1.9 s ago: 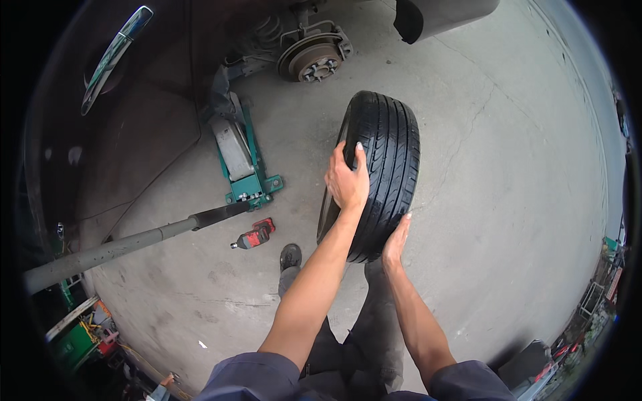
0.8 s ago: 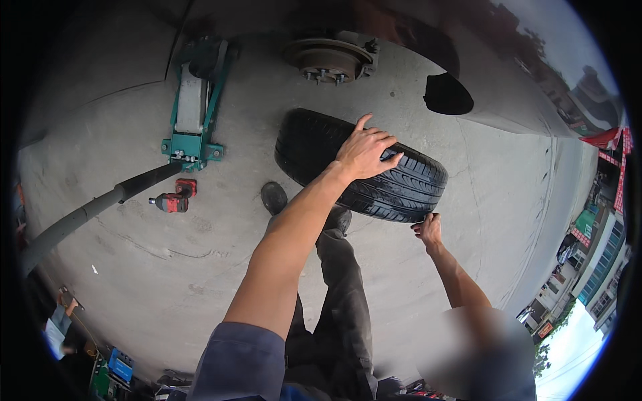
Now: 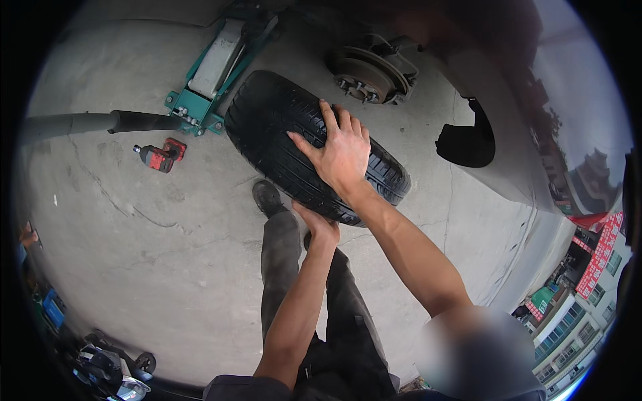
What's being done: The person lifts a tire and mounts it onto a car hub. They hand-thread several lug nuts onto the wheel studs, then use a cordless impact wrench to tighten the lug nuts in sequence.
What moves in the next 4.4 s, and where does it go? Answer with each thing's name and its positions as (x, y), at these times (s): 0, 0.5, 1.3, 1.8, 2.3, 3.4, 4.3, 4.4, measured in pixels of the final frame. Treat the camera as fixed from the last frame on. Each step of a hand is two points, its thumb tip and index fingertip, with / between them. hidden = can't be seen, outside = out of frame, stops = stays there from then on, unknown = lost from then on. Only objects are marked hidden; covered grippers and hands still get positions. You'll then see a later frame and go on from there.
car wheel with black tire and silver rim: (313, 148) (326, 130) (344, 127) (344, 124) (341, 114) (342, 96) (346, 101) (351, 98)
left hand: (290, 195)/(310, 178) (283, 159)/(282, 151) (310, 124)/(311, 133) (311, 108)/(319, 116) (280, 128)/(282, 121) (289, 137)/(296, 135) (288, 135)/(299, 120) (294, 130)/(305, 116)
right hand: (295, 135)/(329, 101) (386, 107)/(393, 90) (376, 85)/(391, 66) (363, 156)/(373, 142) (379, 127)/(359, 112) (388, 118)/(368, 100) (392, 116)/(357, 108) (395, 114)/(361, 102)

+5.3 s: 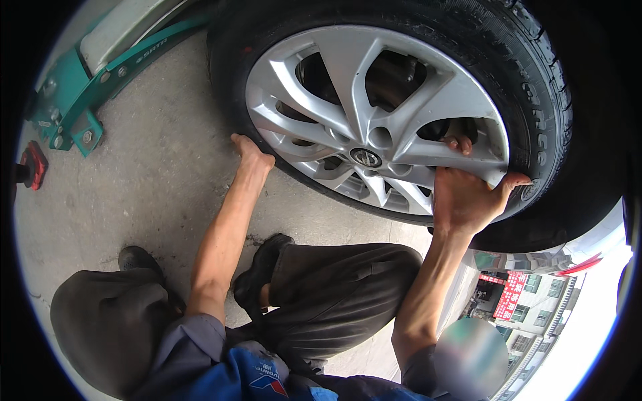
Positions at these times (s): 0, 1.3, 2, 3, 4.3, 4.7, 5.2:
car wheel with black tire and silver rim: (381, 115) (381, 115) (377, 127) (385, 128) (407, 97) (389, 110) (394, 112)
left hand: (233, 133)/(256, 124) (218, 124)/(239, 112) (216, 136)/(235, 122) (221, 90)/(234, 93) (228, 99)/(243, 95) (245, 106)/(253, 97) (272, 123)/(284, 133)
right hand: (531, 179)/(492, 126) (531, 184)/(480, 141) (530, 147)/(471, 122) (528, 174)/(491, 153) (511, 201)/(479, 152) (488, 201)/(449, 172) (242, 114)/(243, 82)

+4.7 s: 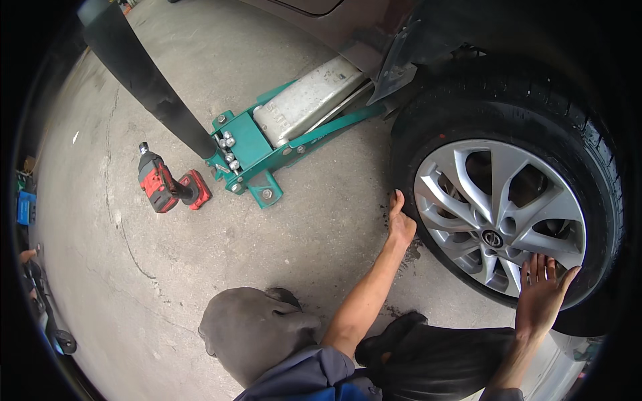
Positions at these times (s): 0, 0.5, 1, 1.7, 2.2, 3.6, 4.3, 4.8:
chrome wrench socket: (143, 147) (143, 147) (143, 147) (143, 147) (143, 147) (146, 138) (269, 305) (264, 226)
chrome lug nut: (227, 135) (227, 135) (227, 135) (227, 135) (227, 135) (227, 135) (232, 134) (260, 133)
left hand: (397, 192)/(403, 184) (418, 207)/(426, 215) (418, 222)/(426, 230) (409, 225)/(417, 229) (311, 167)/(320, 156) (151, 132)/(152, 137) (270, 303)/(271, 296) (266, 230)/(264, 218)
right hand: (579, 274)/(553, 251) (405, 211)/(403, 186) (248, 166)/(250, 157) (403, 243)/(407, 228) (435, 243)/(442, 226) (381, 288)/(388, 267) (231, 135)/(233, 129) (256, 135)/(256, 136)

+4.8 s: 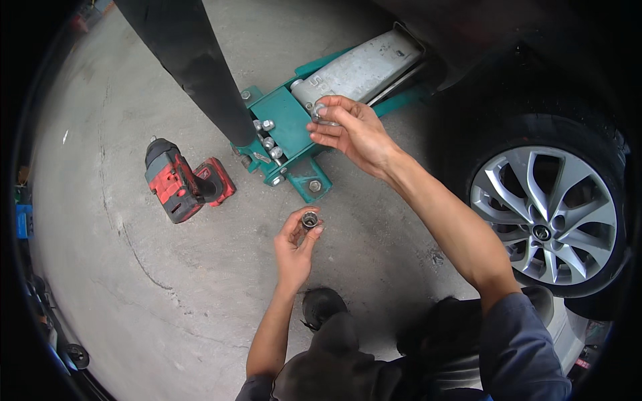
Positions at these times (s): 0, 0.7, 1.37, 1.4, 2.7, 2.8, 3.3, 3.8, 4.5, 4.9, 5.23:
chrome wrench socket: (310, 220) (476, 242) (553, 242) (554, 242) (554, 241) (555, 242) (552, 237) (550, 245) (546, 246) (546, 237) (551, 240)
chrome lug nut: (320, 110) (471, 240) hidden hidden hidden hidden hidden hidden hidden hidden hidden
chrome lug nut: hidden hidden hidden hidden hidden hidden hidden (279, 151) (289, 98) (492, 208) (489, 249)
left hand: (322, 227)/(318, 213) (466, 255)/(470, 236) (502, 247)/(499, 250) (500, 249)/(497, 252) (445, 247)/(446, 251) (441, 249)/(442, 254) (419, 248)/(421, 251) (281, 170)/(281, 155) (297, 106)/(299, 95) (497, 200)/(491, 198) (494, 239)/(490, 239)
right hand: (317, 112)/(313, 113) (478, 252)/(488, 234) (541, 251)/(552, 254) (543, 249)/(552, 252) (557, 243)/(544, 242) (560, 247)/(549, 244) (554, 239)/(545, 241) (557, 252)/(552, 246) (542, 246)/(544, 247) (545, 244)/(543, 239) (547, 240)/(544, 242)

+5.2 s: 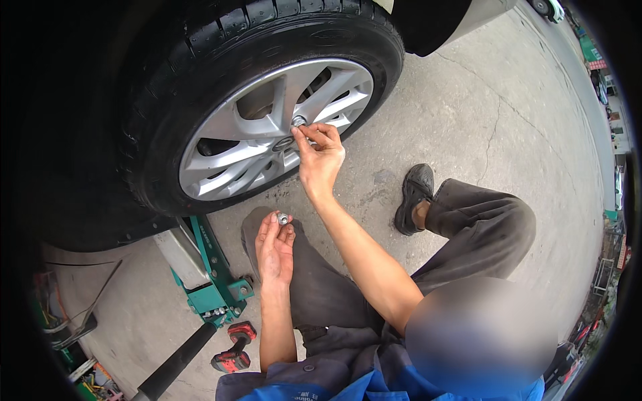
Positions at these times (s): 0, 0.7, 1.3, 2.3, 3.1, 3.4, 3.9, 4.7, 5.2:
chrome lug nut: (283, 219) (288, 219) (292, 221) (296, 221) (300, 224) (304, 224) (306, 222) (300, 224) (300, 221)
left hand: (272, 219)/(277, 212) (278, 218)/(284, 214) (283, 222)/(290, 218) (287, 221)/(294, 218) (291, 223)/(297, 219) (293, 222)/(300, 219) (296, 221)/(302, 217) (292, 223)/(300, 220) (288, 218)/(301, 212)
right hand: (297, 131)/(302, 130) (293, 133)/(299, 125) (305, 123)/(298, 126) (305, 121)/(300, 123) (303, 131)/(306, 119) (298, 130)/(309, 135) (305, 120)/(306, 129) (296, 130)/(296, 128) (296, 132)/(290, 129)

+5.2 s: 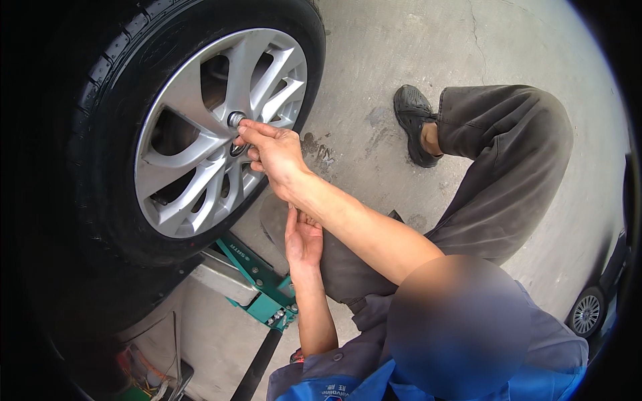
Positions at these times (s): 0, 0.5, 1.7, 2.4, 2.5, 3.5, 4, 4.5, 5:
chrome wrench socket: (237, 120) (233, 119) (232, 119) (229, 119) (230, 119) (268, 167) (266, 184) (261, 163) (250, 149)
chrome lug nut: (303, 205) (301, 202) hidden (300, 193) (298, 194) (250, 178) (252, 186) hidden hidden
left hand: (291, 206)/(302, 194) (292, 205)/(300, 197) (297, 201)/(305, 189) (289, 202)/(300, 194) (287, 202)/(298, 194) (247, 185)/(236, 167) (250, 190)/(245, 180) (247, 178)/(255, 166) (251, 187)/(257, 178)
right hand: (243, 128)/(240, 127) (238, 129)/(239, 126) (236, 130)/(237, 130) (236, 117)/(231, 127) (238, 120)/(232, 130) (276, 173)/(271, 160) (279, 191)/(270, 175) (266, 169)/(267, 159) (250, 154)/(258, 148)

